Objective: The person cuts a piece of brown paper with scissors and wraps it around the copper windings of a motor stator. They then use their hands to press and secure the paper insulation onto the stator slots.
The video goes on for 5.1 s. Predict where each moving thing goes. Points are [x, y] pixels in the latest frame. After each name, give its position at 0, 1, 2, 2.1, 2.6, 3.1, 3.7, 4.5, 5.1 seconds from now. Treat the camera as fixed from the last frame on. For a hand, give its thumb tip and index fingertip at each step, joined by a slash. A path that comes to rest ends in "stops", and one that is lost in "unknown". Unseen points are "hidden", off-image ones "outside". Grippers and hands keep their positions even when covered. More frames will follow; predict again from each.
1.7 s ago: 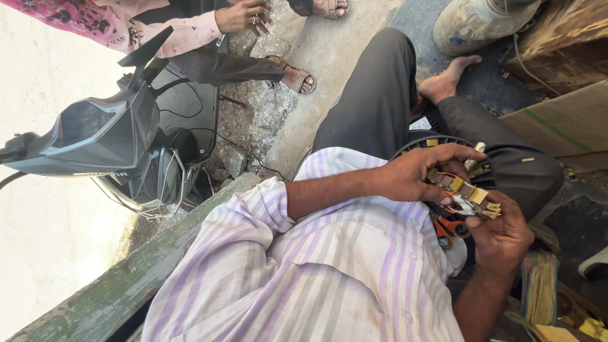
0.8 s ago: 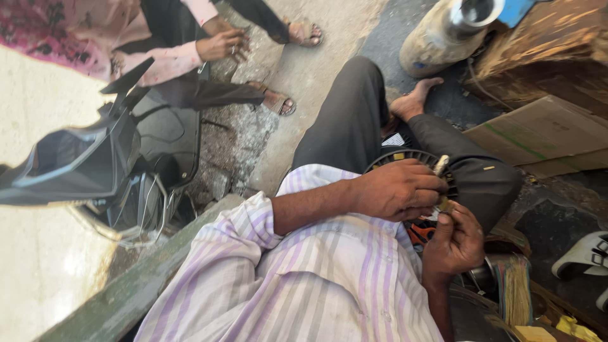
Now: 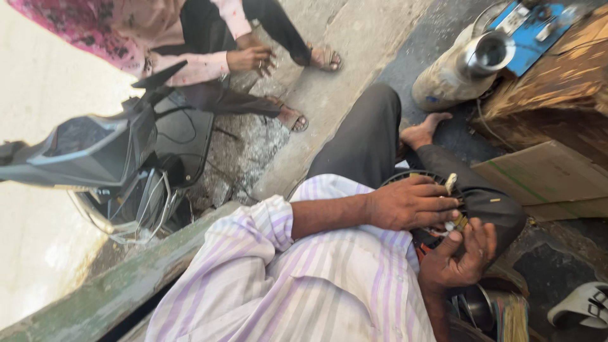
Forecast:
motor stator with metal shaft: [452, 220] [452, 225] [444, 203] [441, 206] [467, 214] stops
left hand: [433, 223]/[457, 211] [424, 219]/[457, 205] [477, 202]/[468, 191] [467, 201]/[465, 192] [443, 238]/[452, 230] [483, 209]/[478, 203] [473, 209]/[458, 203] [494, 209]/[495, 204] [485, 208]/[479, 197]
right hand: [458, 230]/[466, 225] [454, 197]/[454, 200] [501, 196]/[514, 207] [469, 231]/[480, 234] [475, 263]/[476, 247] [494, 199]/[501, 197] [491, 196]/[496, 192] unknown

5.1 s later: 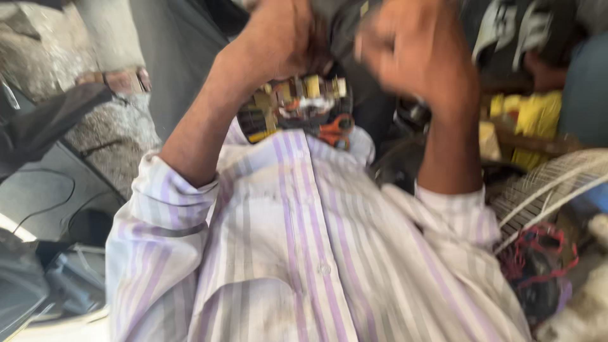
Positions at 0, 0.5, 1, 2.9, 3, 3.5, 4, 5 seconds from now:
motor stator with metal shaft: [302, 92] [302, 92] [330, 83] [298, 87] [302, 90] [300, 87] [305, 88] [307, 90]
left hand: [342, 49]/[328, 42] [339, 54]/[325, 50] [311, 103]/[317, 96] [333, 57]/[320, 49] [334, 52]/[327, 48] [341, 47]/[317, 46] [311, 130]/[317, 125] [316, 119]/[310, 106]
right hand: [350, 60]/[366, 62] [342, 34]/[347, 30] [388, 131]/[390, 115] [340, 49]/[353, 44] [333, 135]/[334, 131] [379, 28]/[387, 22] [327, 87]/[330, 79] [356, 50]/[355, 47]

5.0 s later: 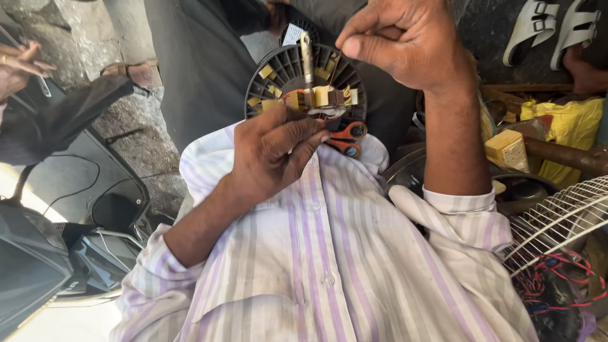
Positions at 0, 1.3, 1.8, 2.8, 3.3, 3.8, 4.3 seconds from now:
motor stator with metal shaft: [312, 100] [325, 105] [328, 101] [338, 99] [326, 100] [326, 91] [336, 86]
left hand: [321, 133]/[315, 121] [326, 115]/[322, 66] [343, 152]/[342, 60] [341, 99]/[366, 42] [327, 119]/[338, 51] [330, 102]/[341, 44] [328, 108]/[329, 95]
right hand: [364, 55]/[363, 51] [343, 119]/[351, 91] [340, 124]/[348, 101] [335, 115]/[344, 88] [337, 114]/[344, 86] [338, 103]/[341, 81] [348, 92]/[356, 85]

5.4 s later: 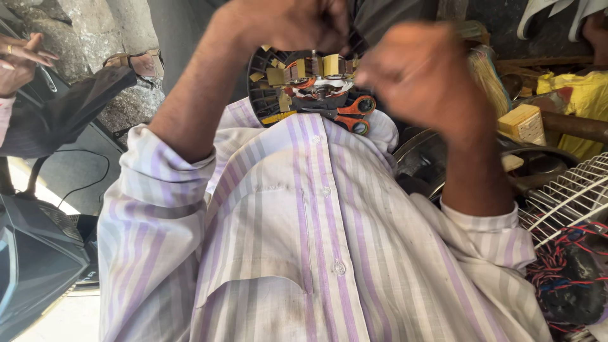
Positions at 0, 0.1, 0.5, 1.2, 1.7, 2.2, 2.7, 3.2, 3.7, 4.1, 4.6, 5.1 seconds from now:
motor stator with metal shaft: [316, 73] [317, 74] [317, 68] [319, 66] [324, 76] [317, 77] [322, 76] [323, 70] [315, 80] [327, 105] [320, 101] [316, 96]
left hand: [341, 42]/[346, 39] [335, 41]/[338, 35] [321, 107]/[320, 99] [321, 104]/[312, 106] [348, 45]/[343, 33] [367, 48]/[346, 38] [313, 94]/[298, 94] [323, 108]/[327, 103] [306, 106]/[270, 33] [303, 129]/[298, 73] [304, 125]/[299, 73] [307, 120]/[299, 73]
right hand: [344, 75]/[359, 67] [330, 107]/[341, 102] [374, 71]/[366, 58] [344, 103]/[356, 91] [361, 138]/[362, 133] [367, 22]/[375, 18] [340, 21]/[338, 13] [345, 124]/[359, 115] [375, 73]/[392, 35] [345, 128]/[354, 94] [336, 126]/[341, 94] [344, 117]/[347, 82]

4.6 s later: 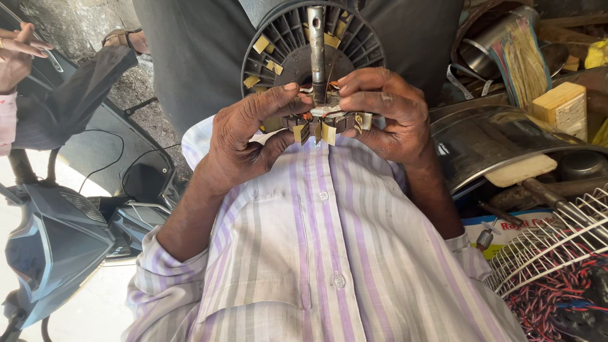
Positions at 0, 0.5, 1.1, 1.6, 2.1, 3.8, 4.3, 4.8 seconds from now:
motor stator with metal shaft: [319, 117] [315, 110] [315, 115] [322, 116] [314, 119] [320, 89] [337, 96] [324, 94]
left hand: [303, 137]/[295, 85] [306, 131]/[295, 84] [327, 121]/[316, 65] [324, 125]/[329, 102] [306, 126]/[315, 99] [328, 126]/[331, 122] [352, 67]/[348, 61] [377, 49]/[365, 30]
right hand: [339, 137]/[344, 104] [348, 127]/[351, 87] [341, 113]/[347, 83] [354, 105]/[358, 90] [334, 105]/[336, 87] [342, 81]/[349, 69] [361, 159]/[367, 154] [373, 99]/[381, 92]

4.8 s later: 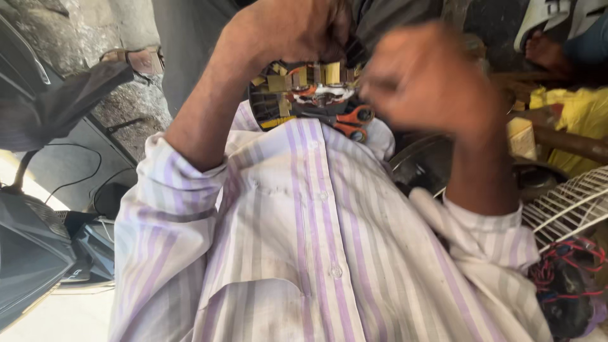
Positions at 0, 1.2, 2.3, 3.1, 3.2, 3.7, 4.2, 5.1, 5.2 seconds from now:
motor stator with metal shaft: [315, 79] [312, 83] [311, 75] [325, 81] [325, 86] [329, 95] [331, 93] [342, 84] [348, 82]
left hand: [364, 40]/[354, 22] [343, 27]/[344, 13] [365, 38]/[334, 32] [325, 105]/[311, 32] [322, 103]/[313, 28] [325, 115]/[336, 75] [326, 116]/[319, 64] [329, 107]/[332, 93] [328, 113]/[333, 96]
right hand: [360, 85]/[367, 80] [356, 103]/[365, 90] [356, 22]/[372, 13] [379, 90]/[385, 53] [354, 107]/[359, 71] [335, 121]/[344, 88] [329, 102]/[337, 73] [350, 47]/[335, 37] [346, 48]/[334, 43]

